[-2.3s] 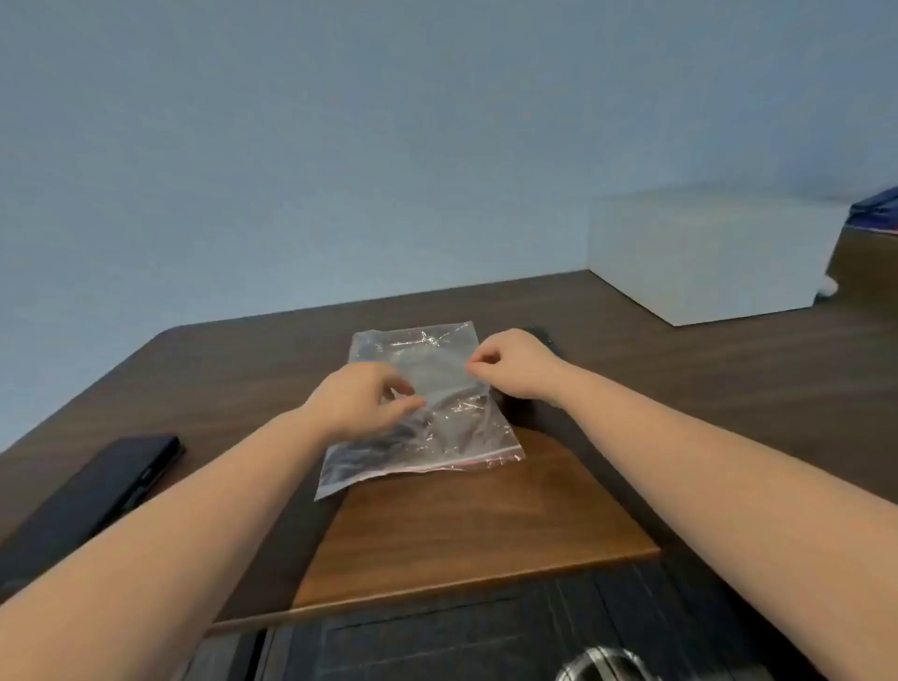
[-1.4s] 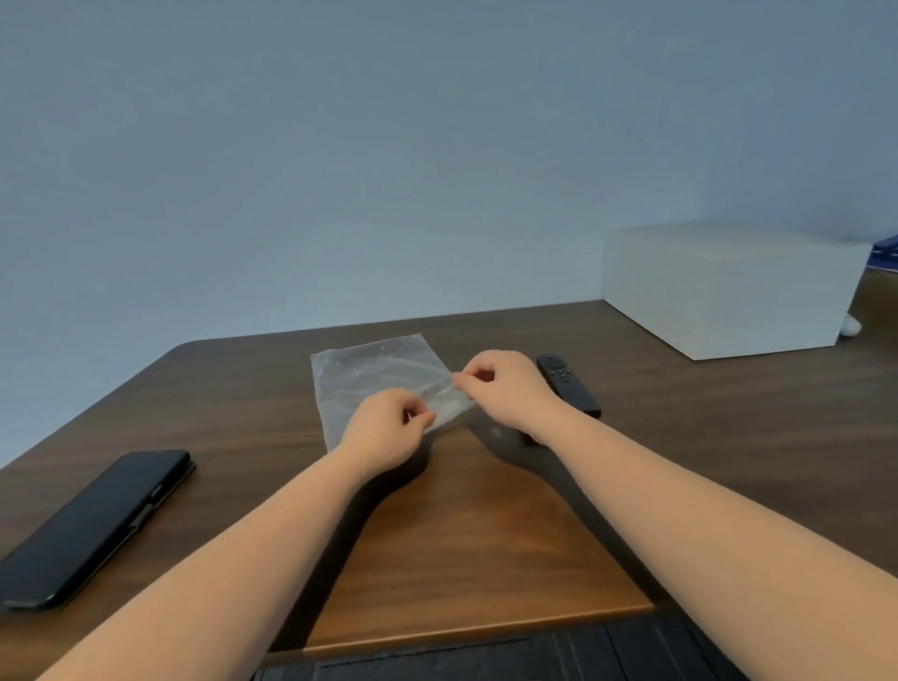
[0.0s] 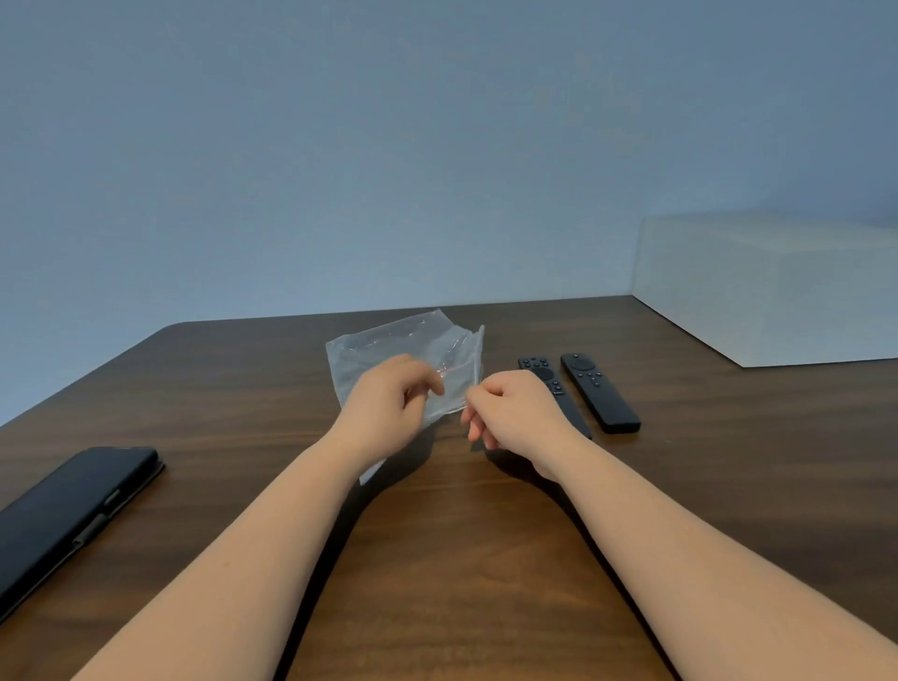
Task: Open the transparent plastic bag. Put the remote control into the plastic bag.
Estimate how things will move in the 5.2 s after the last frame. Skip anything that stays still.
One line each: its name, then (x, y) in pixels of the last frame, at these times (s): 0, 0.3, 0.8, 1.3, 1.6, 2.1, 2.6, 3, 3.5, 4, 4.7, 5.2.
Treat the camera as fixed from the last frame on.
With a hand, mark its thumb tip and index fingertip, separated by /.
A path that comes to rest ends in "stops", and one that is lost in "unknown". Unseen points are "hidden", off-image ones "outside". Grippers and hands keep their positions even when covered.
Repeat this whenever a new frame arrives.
transparent plastic zip bag: (404, 368) (423, 356) (424, 349) (430, 356) (435, 354) (417, 344) (471, 356) (468, 363) (473, 362) (465, 366) (477, 368) (474, 374)
black remote control: (550, 390) (550, 390) (550, 390) (550, 390) (541, 371) (435, 352) (500, 373) (476, 373) (459, 353) (447, 328) stops
black remote control: (599, 392) (599, 392) (599, 392) (599, 392) (599, 392) (599, 392) (599, 392) (599, 392) (599, 392) (599, 392) (575, 361) (573, 356)
left hand: (419, 386)/(443, 386) (402, 374)/(404, 334) (361, 348)/(364, 321) (389, 372)/(407, 329) (405, 370)/(409, 352) (365, 350)/(372, 345) (477, 399)/(487, 394) (472, 395)/(482, 391) (472, 400)/(483, 395) (450, 382)/(459, 378) (435, 378)/(449, 374) (456, 408)/(465, 388)
right hand: (474, 394)/(463, 424) (470, 394)/(461, 427) (493, 381)/(514, 411) (518, 407)/(538, 375) (533, 393)/(536, 367) (468, 393)/(446, 369) (481, 405)/(488, 386) (472, 430)/(498, 412) (475, 403)/(473, 399) (514, 366)/(509, 392) (572, 381)/(573, 369) (583, 370)/(581, 343)

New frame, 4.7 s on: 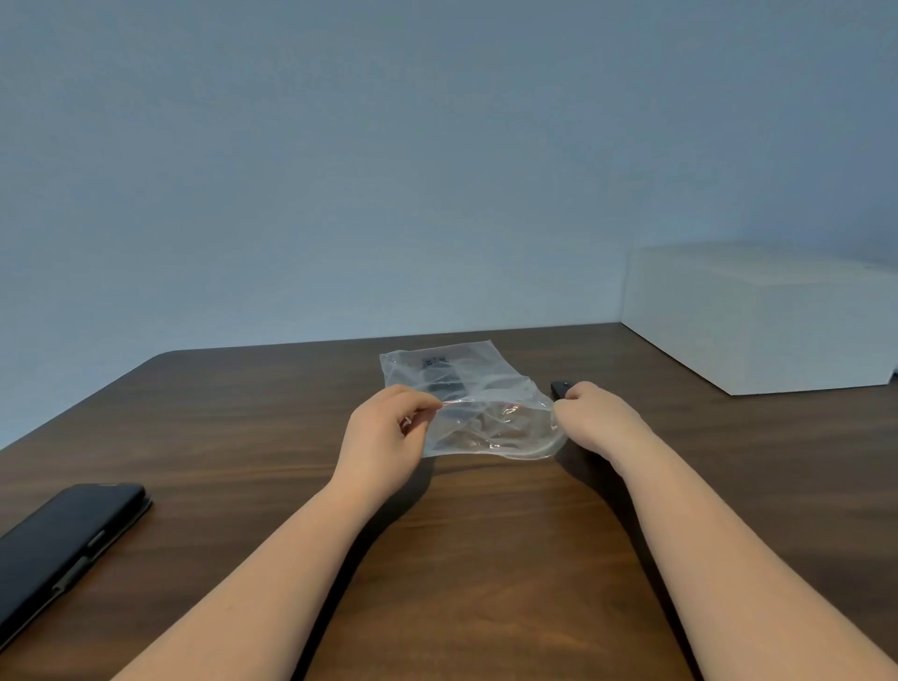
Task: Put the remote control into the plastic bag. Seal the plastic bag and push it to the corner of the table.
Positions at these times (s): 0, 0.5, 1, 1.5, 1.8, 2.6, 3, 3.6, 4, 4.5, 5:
transparent plastic zip bag: (470, 400) (468, 405) (454, 398) (455, 394) (453, 396) (454, 387) stops
black remote control: (567, 393) (566, 387) (494, 372) (497, 399) (489, 409) (466, 385) (465, 368) stops
left hand: (429, 411)/(443, 406) (450, 440)/(459, 419) (429, 421)/(426, 378) (444, 421)/(445, 370) (442, 426)/(445, 375) (457, 437)/(459, 383) (434, 431)/(443, 427) (425, 403)/(426, 374) (426, 411)/(430, 411) stops
right hand: (565, 412)/(565, 399) (575, 401)/(573, 373) (507, 371)/(497, 362) (509, 400)/(506, 389) (495, 437)/(509, 422) (502, 425)/(490, 406) (511, 384)/(493, 389) (448, 419)/(449, 342) (446, 405)/(441, 381) (432, 404)/(426, 397) (431, 404)/(421, 406)

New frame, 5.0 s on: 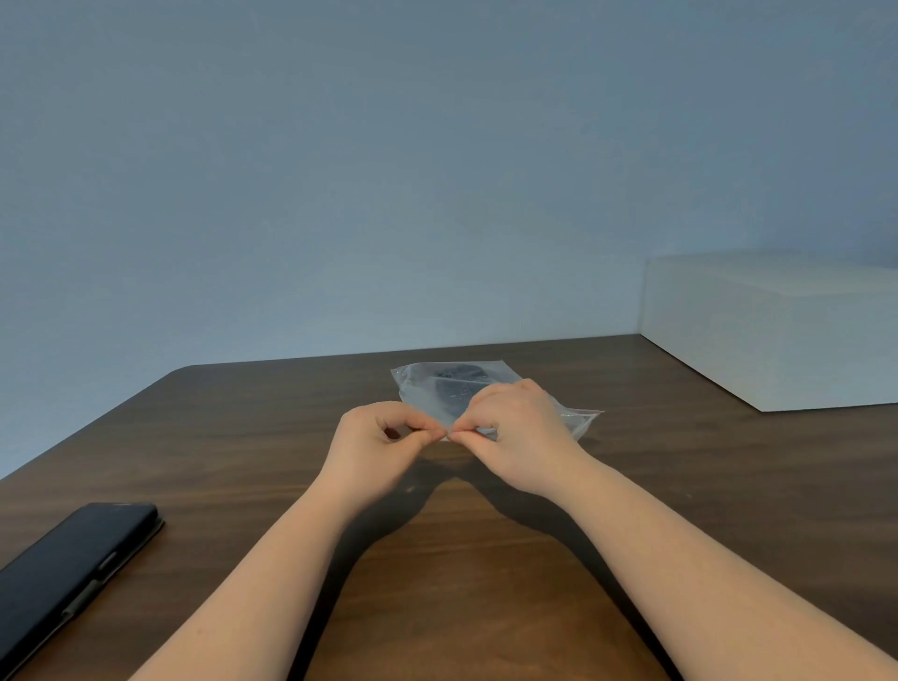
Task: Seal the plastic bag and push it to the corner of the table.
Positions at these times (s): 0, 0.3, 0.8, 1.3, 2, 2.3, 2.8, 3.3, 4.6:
transparent plastic zip bag: (470, 400) (469, 400) (462, 400) (474, 405) (482, 436) (483, 418) (531, 397) (604, 371) (622, 370)
black remote control: (450, 390) (450, 390) (450, 390) (450, 390) (450, 390) (475, 388) (530, 369) (611, 344) (644, 346)
black remote control: (476, 383) (476, 383) (476, 383) (476, 383) (476, 383) (509, 383) (563, 361) (646, 338) (682, 343)
left hand: (440, 429)/(448, 433) (438, 428)/(445, 431) (421, 421)/(424, 426) (411, 431)/(414, 436) (438, 426)/(430, 434) (490, 432)/(467, 414) (543, 400)/(519, 392) (624, 376)/(596, 367) (618, 381)/(595, 394)
right hand: (446, 423)/(436, 425) (445, 423)/(438, 429) (499, 424)/(497, 432) (585, 418)/(575, 435) (593, 409)/(564, 402) (525, 444)/(520, 427) (586, 414)/(578, 415) (672, 389)/(657, 395) (682, 388)/(670, 401)

